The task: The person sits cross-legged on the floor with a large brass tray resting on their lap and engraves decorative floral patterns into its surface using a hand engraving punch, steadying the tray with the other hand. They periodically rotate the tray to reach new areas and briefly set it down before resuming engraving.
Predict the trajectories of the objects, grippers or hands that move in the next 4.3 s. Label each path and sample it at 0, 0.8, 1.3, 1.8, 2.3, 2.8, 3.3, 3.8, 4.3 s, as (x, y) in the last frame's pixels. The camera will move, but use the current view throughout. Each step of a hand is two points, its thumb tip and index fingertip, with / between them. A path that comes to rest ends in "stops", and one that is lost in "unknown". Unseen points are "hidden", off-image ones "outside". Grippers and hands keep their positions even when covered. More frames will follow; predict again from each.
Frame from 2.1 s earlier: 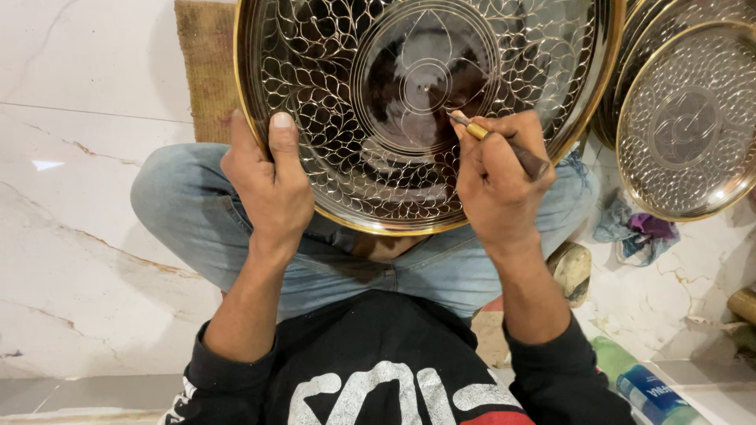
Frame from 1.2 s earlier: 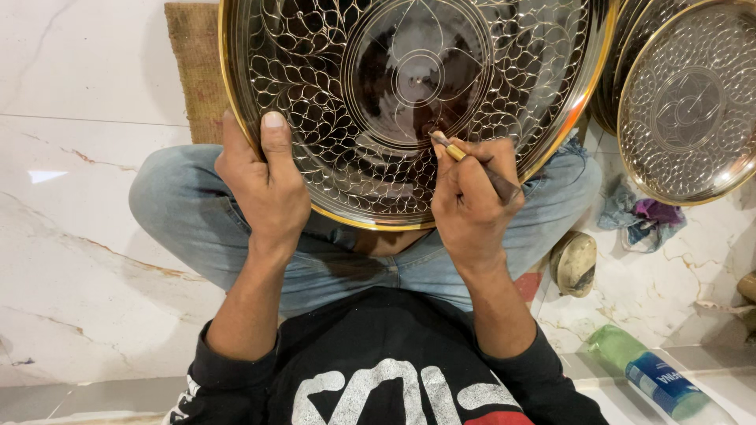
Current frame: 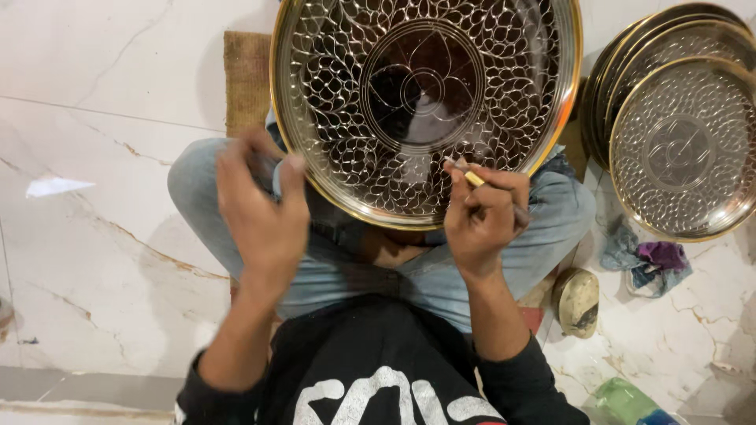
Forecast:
large engraved brass tray: (423, 85) (429, 89) (427, 95) (429, 96) (436, 95) (441, 94) (440, 96) stops
wooden-handled engraving tool: (488, 189) (463, 171) (461, 176) (485, 170) (464, 145) (465, 147) (463, 145) (463, 144) (465, 153)
left hand: (298, 157)/(269, 153) (310, 110)/(307, 114) (305, 113)/(299, 113) (306, 114)/(302, 114) (314, 112)/(309, 114) (319, 116)/(315, 114) (320, 117)/(314, 115) (317, 114)/(313, 116) (312, 113)/(306, 113)
right hand: (453, 172)/(468, 195) (434, 163)/(448, 173) (433, 165)/(450, 178) (451, 159)/(473, 177) (431, 135)/(448, 147) (428, 129)/(447, 155) (430, 138)/(450, 154) (438, 151)/(459, 161) (449, 161)/(470, 171)

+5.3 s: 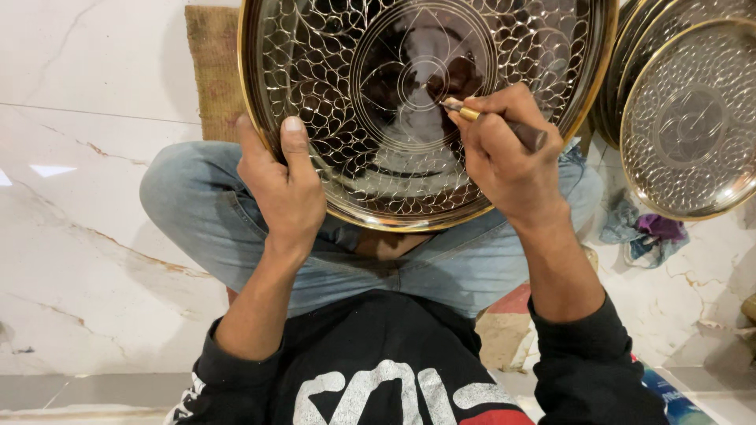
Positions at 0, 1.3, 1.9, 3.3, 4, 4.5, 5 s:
wooden-handled engraving tool: (490, 122) (471, 170) (487, 126) (476, 165) (471, 128) (462, 131) (456, 124)
left hand: (293, 119)/(284, 112) (291, 117)/(287, 110) (296, 115)/(288, 106) (297, 116)/(292, 109) (302, 117)/(287, 94) (301, 119)/(290, 101) (294, 114)/(289, 107)
right hand: (456, 114)/(479, 135) (438, 152)/(456, 176) (453, 119)/(476, 137) (441, 147)/(459, 172) (433, 117)/(456, 136) (427, 121)/(448, 141) (428, 131)/(450, 142)

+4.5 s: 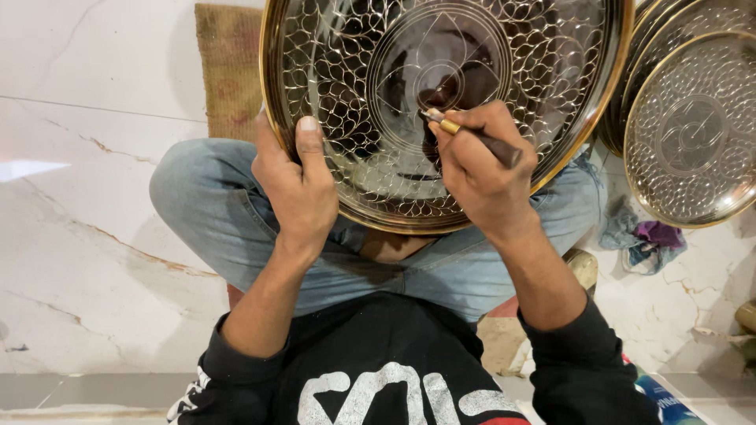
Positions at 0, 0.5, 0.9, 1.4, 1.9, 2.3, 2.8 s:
large engraved brass tray: (441, 80) (434, 77) (427, 73) (426, 73) (418, 71) (420, 65) (425, 67)
wooden-handled engraving tool: (469, 135) (463, 128) (461, 125) (463, 123) (601, 201) (486, 188) (501, 156)
left hand: (309, 120)/(298, 102) (302, 114)/(297, 108) (299, 112)/(292, 106) (297, 109)/(290, 105) (267, 121)/(259, 107) (353, 198)/(341, 196) (295, 72)/(279, 55)
right hand: (435, 124)/(455, 145) (435, 134)/(457, 146) (451, 138)/(458, 143) (453, 137)/(463, 141) (577, 185)/(595, 208) (452, 174)/(470, 189) (471, 140)/(482, 153)

